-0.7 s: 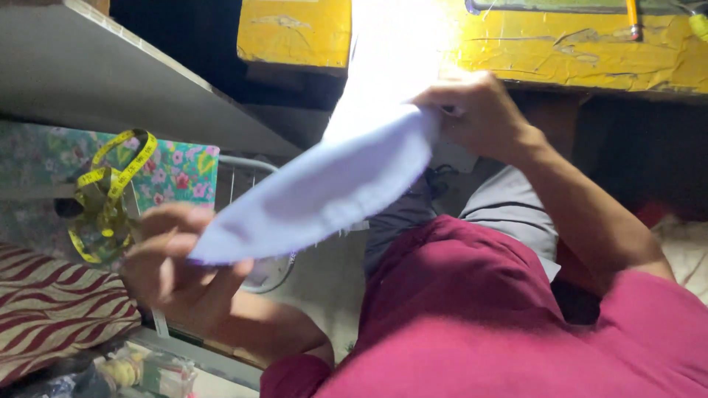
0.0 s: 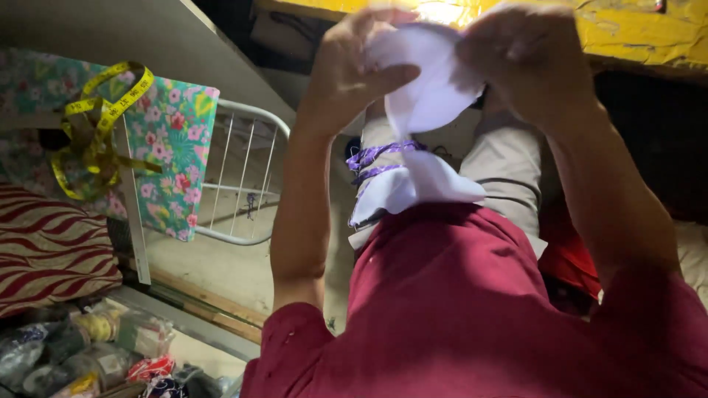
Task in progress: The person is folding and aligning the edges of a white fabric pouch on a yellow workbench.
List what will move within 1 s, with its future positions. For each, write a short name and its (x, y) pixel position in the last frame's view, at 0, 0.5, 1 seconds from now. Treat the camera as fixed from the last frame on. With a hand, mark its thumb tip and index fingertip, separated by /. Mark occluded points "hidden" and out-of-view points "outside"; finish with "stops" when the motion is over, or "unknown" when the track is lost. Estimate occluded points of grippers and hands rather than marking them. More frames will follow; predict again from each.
white fabric pouch with purple trim: (426, 77) (434, 43) (404, 43)
left hand: (420, 72)/(411, 18) (410, 51)/(407, 70) (393, 46)/(397, 45)
right hand: (456, 44)/(456, 57) (461, 21)/(464, 24) (449, 40)/(468, 16)

